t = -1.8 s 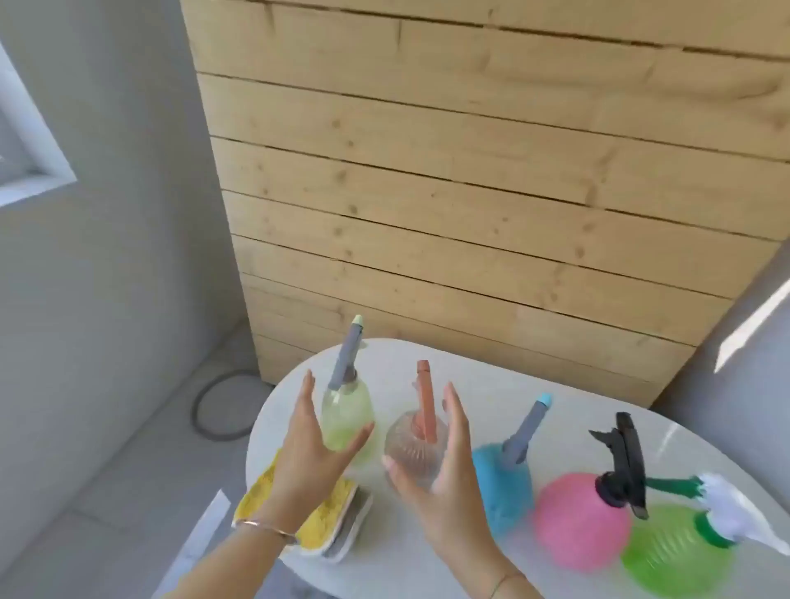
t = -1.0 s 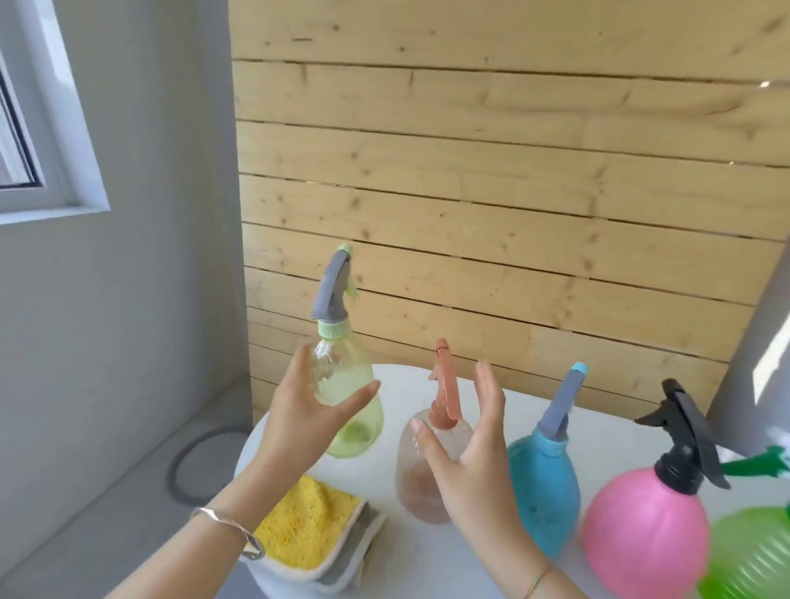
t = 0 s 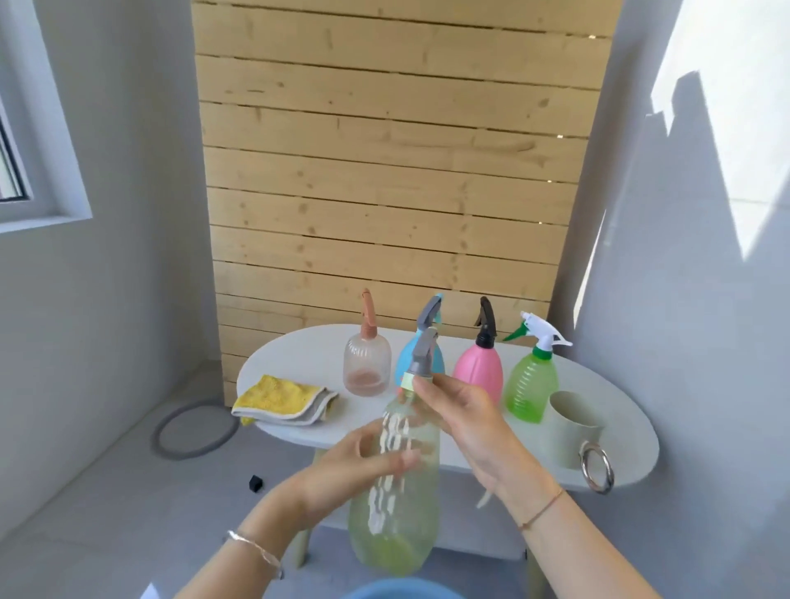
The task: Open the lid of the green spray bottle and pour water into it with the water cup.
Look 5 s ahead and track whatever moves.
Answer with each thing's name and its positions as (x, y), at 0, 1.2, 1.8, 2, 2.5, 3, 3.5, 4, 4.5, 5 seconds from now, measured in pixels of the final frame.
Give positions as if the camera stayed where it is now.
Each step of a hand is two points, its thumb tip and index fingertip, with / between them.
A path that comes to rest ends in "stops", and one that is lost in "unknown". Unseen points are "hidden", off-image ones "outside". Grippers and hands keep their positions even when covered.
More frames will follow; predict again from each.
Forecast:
pale green translucent bottle: (397, 488) (406, 487) (388, 466) (378, 443) (356, 422) (375, 431) (445, 454) (473, 474) (402, 543) outside
gray and pale green spray head with tube: (422, 356) (458, 359) (510, 192) (476, 191) (400, 398) (417, 416) (408, 416) stops
cream mug with metal ring handle: (571, 430) (571, 430) (571, 430) (571, 430) (571, 430) (571, 430) (571, 430) (576, 431) (543, 472) outside
left hand: (424, 459)/(427, 427) (425, 420)/(441, 438) (403, 419)/(416, 427) (392, 397)/(401, 405) (364, 383)/(368, 386) (389, 398)/(383, 393) (473, 435)/(451, 414) (493, 459)/(476, 436) (426, 539)/(409, 498) outside
right hand: (412, 384)/(398, 381) (436, 380)/(420, 382) (486, 201)/(477, 204) (463, 213)/(450, 219) (405, 407)/(411, 407) (417, 416)/(422, 407) (561, 408)/(581, 394) (606, 451)/(601, 466) (607, 459)/(623, 507) outside

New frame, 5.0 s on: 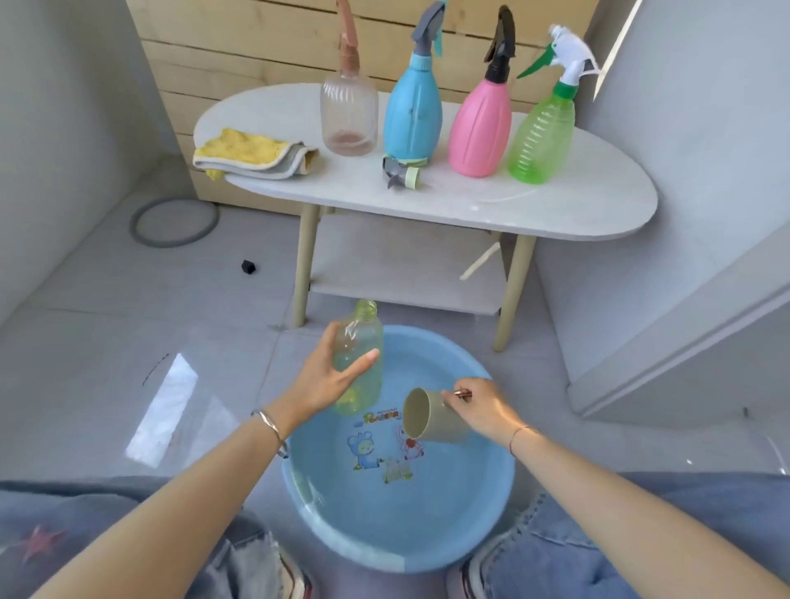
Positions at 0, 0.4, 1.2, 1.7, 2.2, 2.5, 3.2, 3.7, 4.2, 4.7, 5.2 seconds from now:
pale green translucent bottle: (358, 361) (355, 362) (339, 357) (328, 317) (364, 346) (390, 355) (398, 370) (399, 372) (402, 376) stops
cream mug with metal ring handle: (433, 415) (428, 433) (414, 439) (421, 373) (475, 307) (471, 325) (477, 335) stops
left hand: (376, 354)/(364, 326) (373, 351)/(357, 331) (359, 350)/(344, 327) (350, 306)/(330, 281) (389, 348)/(365, 323) (418, 374)/(396, 330) (427, 387)/(404, 350) (427, 390)/(404, 353) (427, 396)/(406, 358) stops
right hand: (444, 391)/(462, 409) (435, 417)/(455, 431) (426, 423)/(447, 440) (456, 356)/(490, 377) (527, 283)/(554, 316) (519, 295)/(546, 317) (508, 299)/(543, 323) (502, 299)/(537, 321) stops

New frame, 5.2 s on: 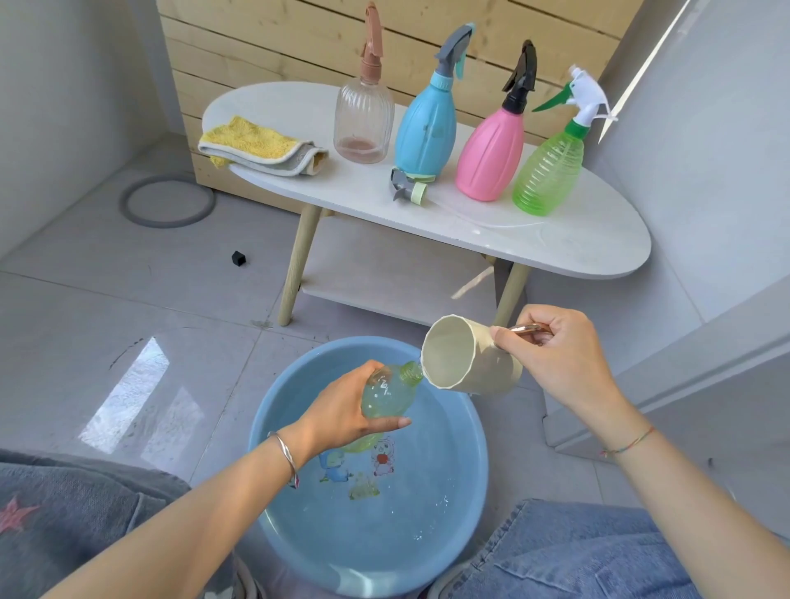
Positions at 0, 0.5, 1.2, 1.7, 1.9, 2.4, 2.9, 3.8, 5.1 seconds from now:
pale green translucent bottle: (386, 395) (389, 396) (390, 397) (389, 398) (389, 399) (389, 399) (389, 398) (355, 395) (341, 369)
cream mug with metal ring handle: (469, 356) (466, 354) (461, 350) (459, 352) (458, 352) (454, 343) (452, 339) (434, 428) (388, 436)
left hand: (410, 419)/(391, 379) (412, 420)/(394, 381) (414, 421)/(394, 382) (415, 422)/(394, 384) (414, 422)/(395, 385) (416, 420)/(393, 385) (414, 420)/(392, 380) (382, 403)/(358, 369) (370, 370)/(349, 342)
right hand: (492, 329)/(527, 350) (487, 331)/(520, 349) (480, 328)/(514, 345) (475, 331)/(509, 349) (473, 333)/(507, 350) (467, 332)/(504, 350) (465, 331)/(500, 349) (439, 400)/(452, 412) (421, 417)/(426, 430)

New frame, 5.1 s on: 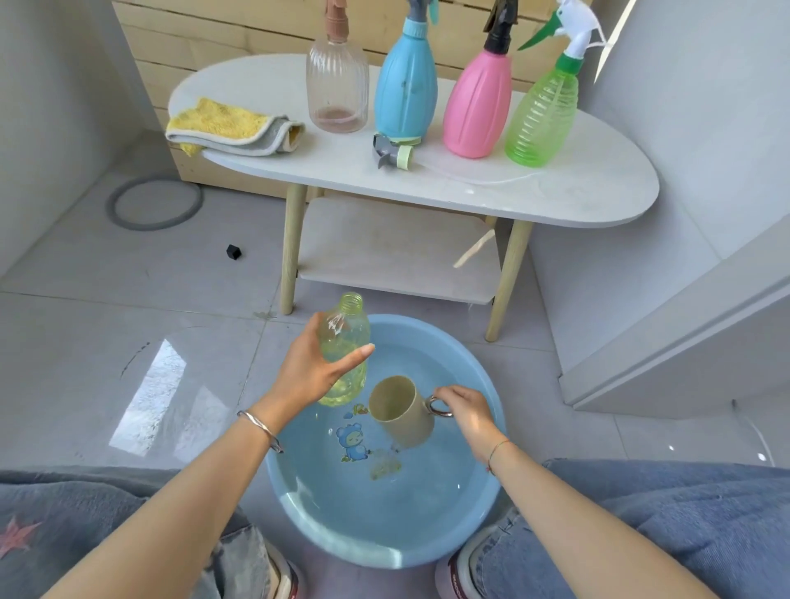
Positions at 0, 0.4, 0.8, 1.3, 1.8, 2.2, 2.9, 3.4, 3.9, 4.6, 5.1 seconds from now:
pale green translucent bottle: (344, 350) (346, 333) (372, 333) (397, 345) (399, 349) (400, 356) (403, 360) (403, 362) (404, 363) stops
cream mug with metal ring handle: (401, 411) (428, 310) (457, 264) (479, 283) (480, 295) (481, 303) (483, 307) (484, 310) stops
left hand: (373, 348)/(350, 322) (377, 330)/(352, 302) (405, 339)/(375, 300) (430, 362)/(404, 316) (434, 365)/(411, 317) (433, 372)/(411, 327) (435, 376)/(411, 334) (435, 380)/(411, 337) (435, 383)/(411, 339) stops
right hand: (433, 390)/(439, 402) (466, 286)/(488, 312) (515, 221)/(556, 251) (525, 235)/(571, 259) (511, 244)/(547, 273) (505, 253)/(541, 279) (505, 259)/(543, 285) (504, 261)/(552, 287) (498, 264)/(543, 288) (486, 263)/(536, 286) (481, 267)/(533, 287)

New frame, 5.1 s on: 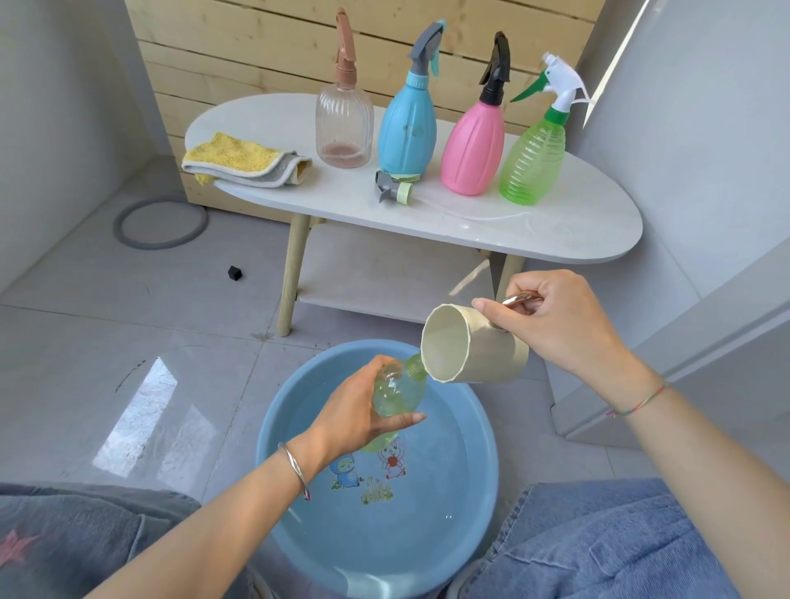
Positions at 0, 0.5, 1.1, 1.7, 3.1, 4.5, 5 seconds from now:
pale green translucent bottle: (397, 394) (398, 395) (399, 397) (400, 397) (399, 395) (368, 395) (364, 395)
cream mug with metal ring handle: (473, 343) (473, 343) (472, 345) (468, 345) (450, 331) (425, 458) (428, 478)
left hand: (427, 416)/(405, 370) (427, 417)/(406, 371) (428, 420)/(409, 373) (429, 420)/(408, 376) (427, 414)/(407, 372) (399, 403)/(375, 364) (394, 403)/(368, 364)
right hand: (473, 300)/(522, 320) (475, 299)/(521, 320) (472, 305)/(514, 325) (468, 308)/(516, 328) (450, 318)/(494, 332) (428, 428)/(450, 443) (428, 450)/(447, 466)

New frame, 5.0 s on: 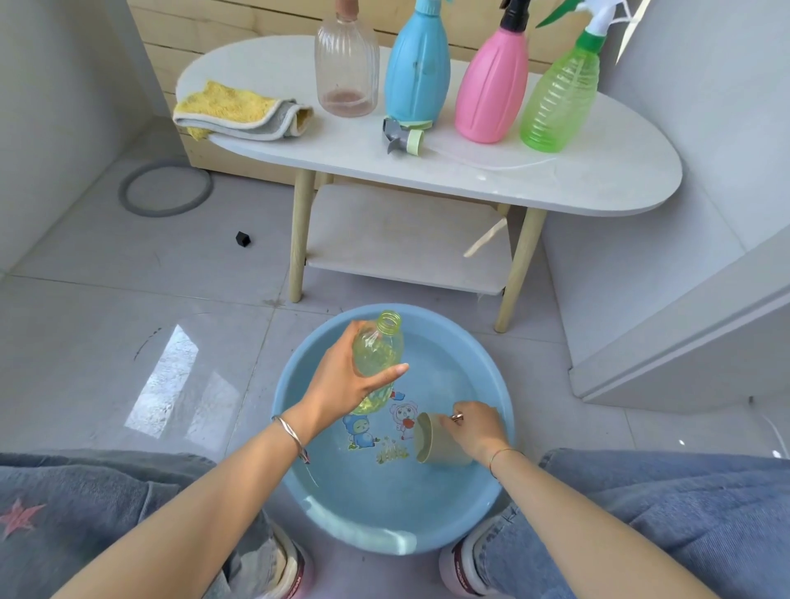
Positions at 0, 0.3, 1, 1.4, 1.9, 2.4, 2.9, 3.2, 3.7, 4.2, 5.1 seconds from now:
pale green translucent bottle: (377, 359) (376, 357) (341, 309) (355, 316) (398, 339) (400, 342) (397, 342) (399, 343) (403, 350) (405, 352) (409, 356)
cream mug with metal ring handle: (443, 440) (436, 445) (415, 342) (444, 293) (476, 291) (479, 296) (479, 297) (482, 298) (484, 304) stops
left hand: (407, 367)/(380, 327) (407, 364)/(379, 326) (372, 305)/(341, 275) (389, 316)/(359, 287) (434, 358)/(410, 310) (436, 361)/(410, 311) (434, 359)/(409, 312) (435, 360)/(409, 312) (436, 369)/(411, 322) (441, 370)/(417, 326) (444, 377)/(421, 330)
right hand: (443, 413)/(462, 428) (437, 416)/(460, 430) (447, 321)/(486, 335) (487, 258)/(527, 294) (519, 250)/(554, 276) (514, 248)/(559, 277) (509, 246)/(546, 273) (510, 251)/(553, 277) (505, 258)/(554, 279) (506, 258)/(557, 277) (506, 257)/(561, 275)

